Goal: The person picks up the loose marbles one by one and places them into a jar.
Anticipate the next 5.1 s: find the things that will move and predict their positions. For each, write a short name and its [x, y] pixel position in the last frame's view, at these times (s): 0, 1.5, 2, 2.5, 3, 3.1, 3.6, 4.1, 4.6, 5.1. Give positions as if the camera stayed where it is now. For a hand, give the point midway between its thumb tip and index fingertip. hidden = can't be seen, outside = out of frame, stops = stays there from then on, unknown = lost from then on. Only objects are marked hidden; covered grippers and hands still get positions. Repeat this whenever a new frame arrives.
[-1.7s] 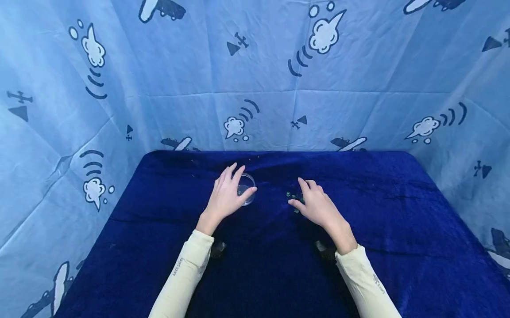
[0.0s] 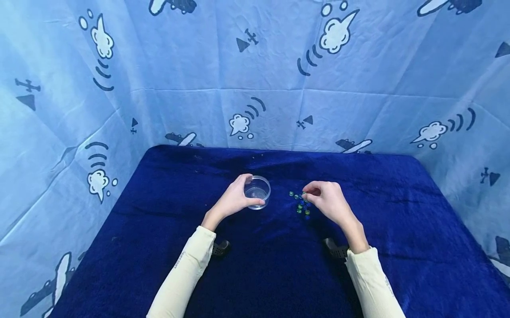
small glass marble: [304, 195] [266, 190] [266, 189] [265, 189] hidden hidden hidden hidden hidden hidden
right hand: [313, 194] [275, 188] [276, 188] [275, 188] [275, 187] [275, 187] [275, 188] [275, 187] [279, 186] [287, 187]

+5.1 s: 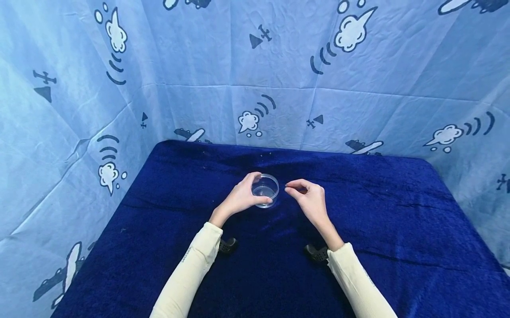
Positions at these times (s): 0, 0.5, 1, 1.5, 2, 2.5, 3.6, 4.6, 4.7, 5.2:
small glass marble: hidden hidden hidden hidden [315, 203] [315, 203] [315, 202] [313, 196] [312, 194] [305, 189]
right hand: [296, 186] [303, 188] [312, 185] [321, 181] [323, 186] [324, 193] [325, 203] [323, 195] [322, 194] [315, 189]

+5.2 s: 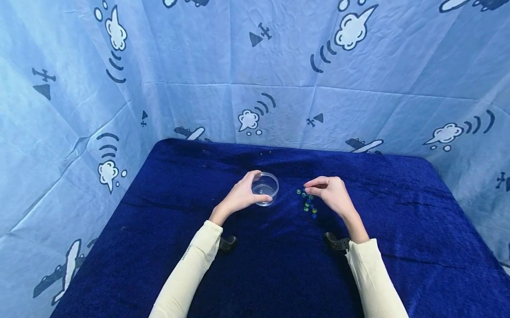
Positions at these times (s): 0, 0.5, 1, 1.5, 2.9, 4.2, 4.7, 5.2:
small glass marble: [304, 187] [291, 183] [280, 183] [276, 182] [265, 185] hidden hidden hidden
right hand: [315, 187] [302, 182] [290, 182] [286, 183] [275, 184] [275, 183] [275, 183] [281, 178]

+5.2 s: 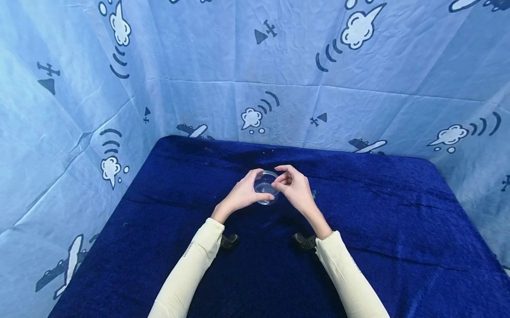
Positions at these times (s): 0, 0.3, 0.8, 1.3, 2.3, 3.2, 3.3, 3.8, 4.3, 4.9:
right hand: [283, 178] [288, 177] [295, 178] [306, 182] [321, 183] [329, 181] [330, 180] [329, 184] [327, 185] [325, 188]

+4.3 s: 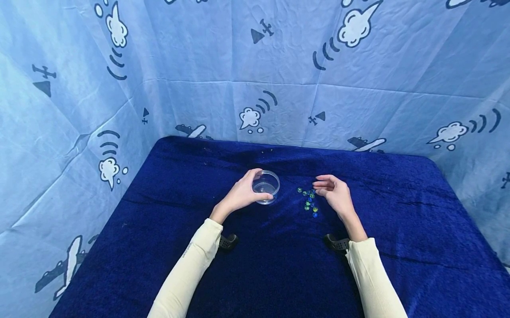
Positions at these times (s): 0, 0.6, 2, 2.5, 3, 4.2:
small glass marble: hidden [312, 191] [310, 185] [300, 181] [292, 181] [275, 182]
right hand: [326, 184] [323, 187] [320, 183] [310, 180] [302, 179] [285, 182]

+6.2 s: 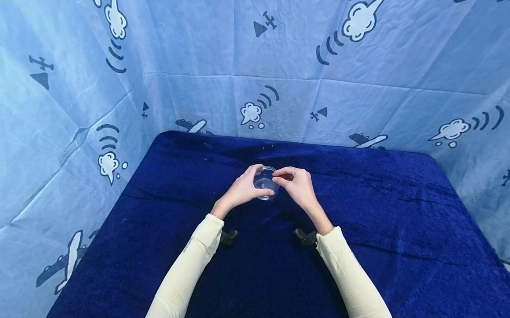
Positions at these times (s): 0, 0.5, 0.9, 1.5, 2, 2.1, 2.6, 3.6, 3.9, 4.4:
right hand: [283, 177] [283, 177] [283, 177] [285, 177] [288, 177] [288, 177] [291, 176] [303, 173] [307, 174] [309, 175]

